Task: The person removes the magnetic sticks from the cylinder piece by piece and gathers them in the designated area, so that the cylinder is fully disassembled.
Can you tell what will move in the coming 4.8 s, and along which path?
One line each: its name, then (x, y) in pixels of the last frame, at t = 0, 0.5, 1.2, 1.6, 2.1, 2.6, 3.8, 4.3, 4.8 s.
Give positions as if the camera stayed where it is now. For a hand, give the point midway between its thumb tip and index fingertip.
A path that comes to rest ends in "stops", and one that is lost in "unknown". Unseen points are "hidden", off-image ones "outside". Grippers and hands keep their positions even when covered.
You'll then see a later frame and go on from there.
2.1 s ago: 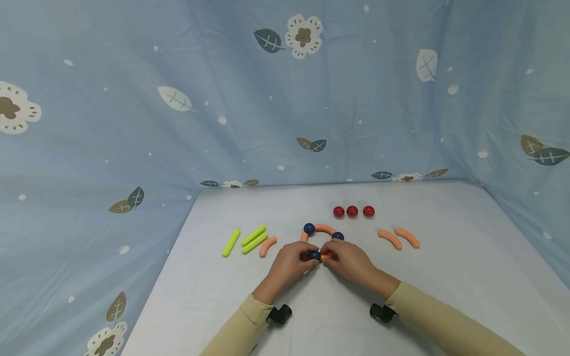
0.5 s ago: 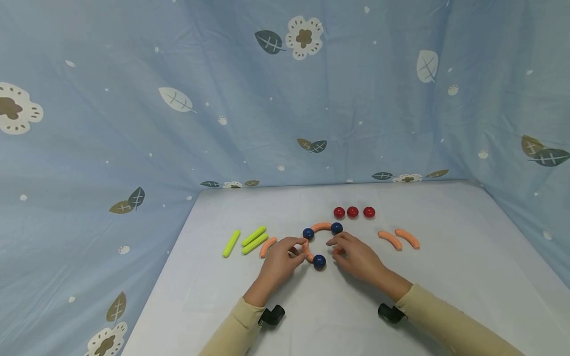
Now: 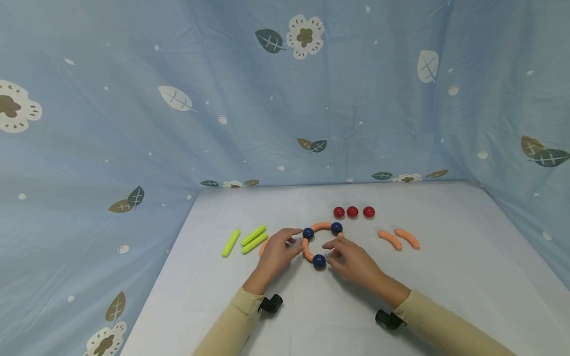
blue magnetic ball: (320, 262) (319, 261) (319, 261) (326, 263) (348, 250) (358, 228) (357, 223) stops
blue magnetic ball: (308, 233) (309, 234) (309, 234) (309, 234) (309, 234) (308, 234) (309, 234) (308, 235) (305, 245)
curved orange magnetic stick: (305, 250) (306, 250) (306, 251) (306, 251) (306, 251) (306, 251) (306, 251) (306, 252) (311, 266)
right hand: (324, 258) (316, 263) (315, 265) (323, 266) (345, 252) (356, 229) (359, 224) (355, 233) (347, 241)

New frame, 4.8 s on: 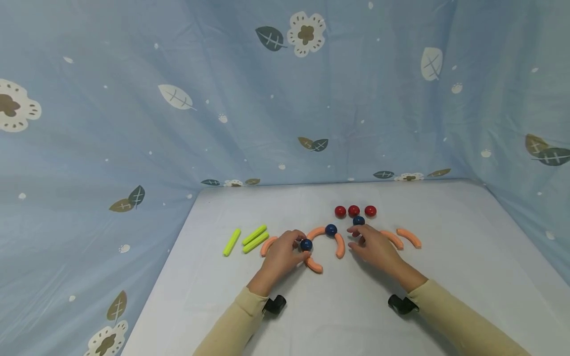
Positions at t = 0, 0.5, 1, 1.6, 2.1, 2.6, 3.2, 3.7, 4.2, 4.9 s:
curved orange magnetic stick: (340, 245) (340, 246) (340, 245) (341, 246) (341, 247) (345, 247) (346, 247) (368, 249) (390, 250) (390, 250)
left hand: (307, 250) (312, 235) (327, 231) stops
right hand: (348, 241) (342, 243) (335, 247) (335, 249) (336, 250) (340, 251) (347, 250) (368, 251) (392, 252) (390, 251)

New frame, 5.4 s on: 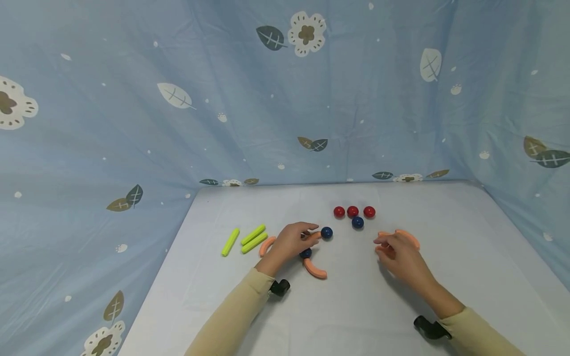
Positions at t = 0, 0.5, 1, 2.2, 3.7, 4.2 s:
blue magnetic ball: (327, 232) (327, 232) (327, 232) (327, 232) (343, 226) (342, 228)
left hand: (318, 235) (311, 242) (307, 249) stops
right hand: (377, 250) (359, 250) (343, 246) (324, 235) (341, 227) (342, 228)

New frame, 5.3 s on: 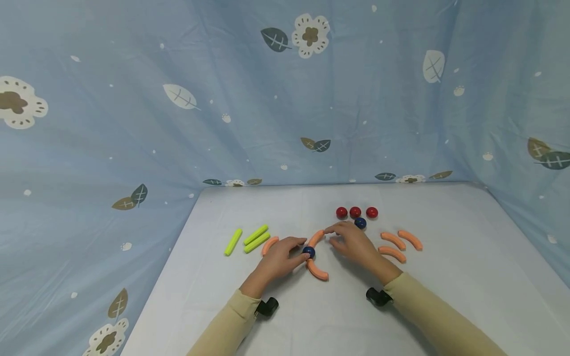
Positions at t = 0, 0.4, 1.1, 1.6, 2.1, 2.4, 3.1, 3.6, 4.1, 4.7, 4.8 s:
curved orange magnetic stick: (316, 237) (315, 239) (327, 246) (331, 247) (332, 247) (333, 248) (361, 242) stops
curved orange magnetic stick: (316, 272) (316, 272) (309, 273) (304, 263) stops
right hand: (327, 239) (315, 242) (321, 247) (326, 248) (326, 248) (328, 249) (357, 243) (359, 243) (357, 243) (348, 244) (345, 244)

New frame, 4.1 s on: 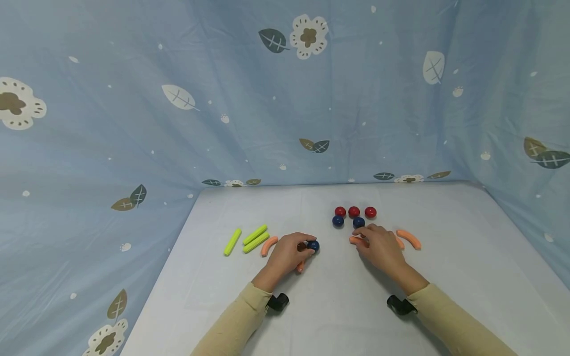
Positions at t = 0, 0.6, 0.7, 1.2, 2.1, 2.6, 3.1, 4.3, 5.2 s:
blue magnetic ball: (313, 245) (314, 247) (314, 247) (314, 247) (318, 248) (320, 246) (328, 230) stops
curved orange magnetic stick: (301, 264) (302, 263) (302, 263) (301, 261) (301, 252) (302, 252) (303, 253) (303, 253) hidden
left hand: (314, 248) (309, 248) (307, 249) (301, 251) stops
right hand: (356, 242) (347, 244) (344, 244) (318, 250) (314, 252) (316, 249) (325, 232) (326, 231) unknown

